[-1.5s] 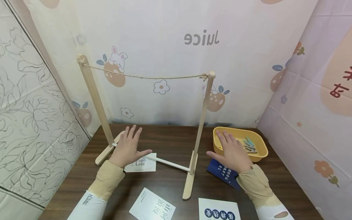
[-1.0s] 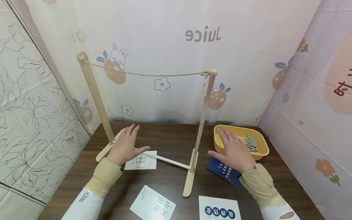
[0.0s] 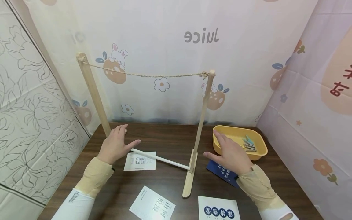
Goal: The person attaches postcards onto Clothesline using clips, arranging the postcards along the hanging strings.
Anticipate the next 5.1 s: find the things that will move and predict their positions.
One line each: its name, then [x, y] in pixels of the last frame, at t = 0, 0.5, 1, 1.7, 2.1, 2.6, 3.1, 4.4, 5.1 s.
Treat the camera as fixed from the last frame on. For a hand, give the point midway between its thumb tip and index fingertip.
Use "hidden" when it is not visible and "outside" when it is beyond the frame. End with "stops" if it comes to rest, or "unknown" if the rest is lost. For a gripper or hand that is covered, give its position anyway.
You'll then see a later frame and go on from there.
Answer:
left hand: [137, 133] [134, 131] [131, 128] [126, 123] [122, 121] [118, 119] [112, 117] [104, 111] [102, 107]
right hand: [215, 143] [214, 144] [209, 144] [203, 142] [200, 142] [196, 141] stops

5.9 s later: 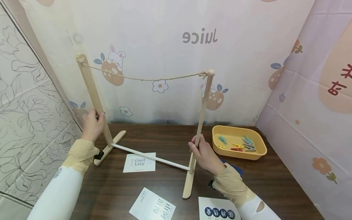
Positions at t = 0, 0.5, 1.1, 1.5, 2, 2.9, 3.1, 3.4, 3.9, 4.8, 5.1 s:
wooden clothesline stand with twine: [151, 157] [151, 157] [152, 157] [151, 157] [152, 157] [155, 160] [155, 160] [156, 160] [157, 160] [158, 160] [160, 162]
left hand: [106, 112] [106, 115] [105, 116] [105, 115] [105, 117] [103, 123] [103, 123] [104, 124] [105, 126] [106, 128] [107, 129]
right hand: [196, 144] [197, 144] [198, 143] [199, 141] [200, 140] [205, 139] [206, 139] [207, 138] [209, 136] [210, 135] [212, 137]

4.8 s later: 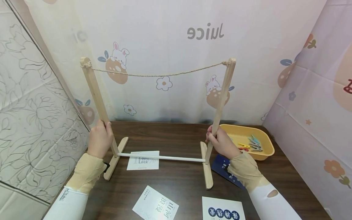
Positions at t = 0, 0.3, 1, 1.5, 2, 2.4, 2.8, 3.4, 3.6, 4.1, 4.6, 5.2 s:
left hand: [111, 125] [112, 127] [114, 127] [113, 127] [113, 124] [111, 123] [110, 127] [117, 133] [122, 135] [132, 141] [139, 148] [144, 155]
right hand: [214, 134] [216, 136] [217, 137] [216, 136] [215, 134] [221, 135] [231, 133] [238, 132] stops

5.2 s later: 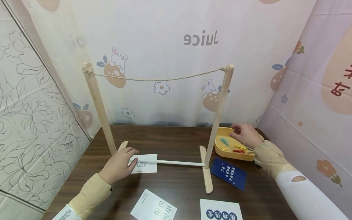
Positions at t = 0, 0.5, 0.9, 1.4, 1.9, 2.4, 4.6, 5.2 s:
white Good Luck postcard: [142, 164] [142, 164] [142, 164] [142, 164] [142, 164] [142, 164] [137, 175] [136, 177]
left hand: [142, 157] [144, 162] [147, 168] [149, 171] [151, 173] [151, 176] [142, 177] [143, 179]
right hand: [236, 132] [236, 133] [236, 134] [232, 136] [231, 137] [231, 142] [236, 143] [237, 140]

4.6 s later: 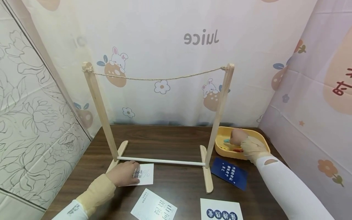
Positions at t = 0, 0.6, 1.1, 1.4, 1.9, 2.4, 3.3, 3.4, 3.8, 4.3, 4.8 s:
white Good Luck postcard: [137, 174] [137, 176] [136, 176] [136, 175] [134, 174] [131, 169] [131, 166] [131, 165] [132, 158] [134, 153] [134, 152]
turquoise clothespin: [227, 141] [226, 140] [225, 138] [224, 136] [224, 136] [223, 131] [225, 128] [225, 128] [225, 126] [226, 124] [227, 123]
left hand: [143, 177] [143, 179] [141, 179] [140, 174] [139, 169] [138, 163] [136, 162] [136, 161] [135, 155] [134, 151] [134, 149]
right hand: [237, 142] [238, 140] [235, 139] [234, 137] [232, 136] [231, 132] [231, 128] [232, 128] [233, 126] [233, 123] [233, 122]

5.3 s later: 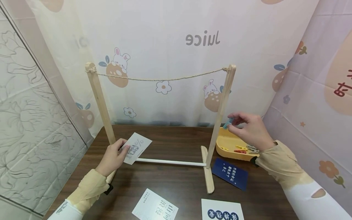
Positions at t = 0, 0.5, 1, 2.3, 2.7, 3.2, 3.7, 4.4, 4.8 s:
white Good Luck postcard: [135, 149] [131, 144] [128, 140] [123, 123] [122, 117] [120, 112] [117, 109] [114, 105] [113, 103]
turquoise clothespin: [228, 123] [227, 123] [226, 122] [198, 110] [189, 105] [181, 100] [172, 95] [156, 89] [150, 84]
left hand: [134, 147] [129, 143] [126, 139] [119, 121] [119, 115] [116, 110] [113, 107] [110, 103] [109, 101]
right hand: [235, 122] [235, 122] [233, 122] [208, 110] [198, 105] [189, 99] [179, 94] [164, 87] [158, 82]

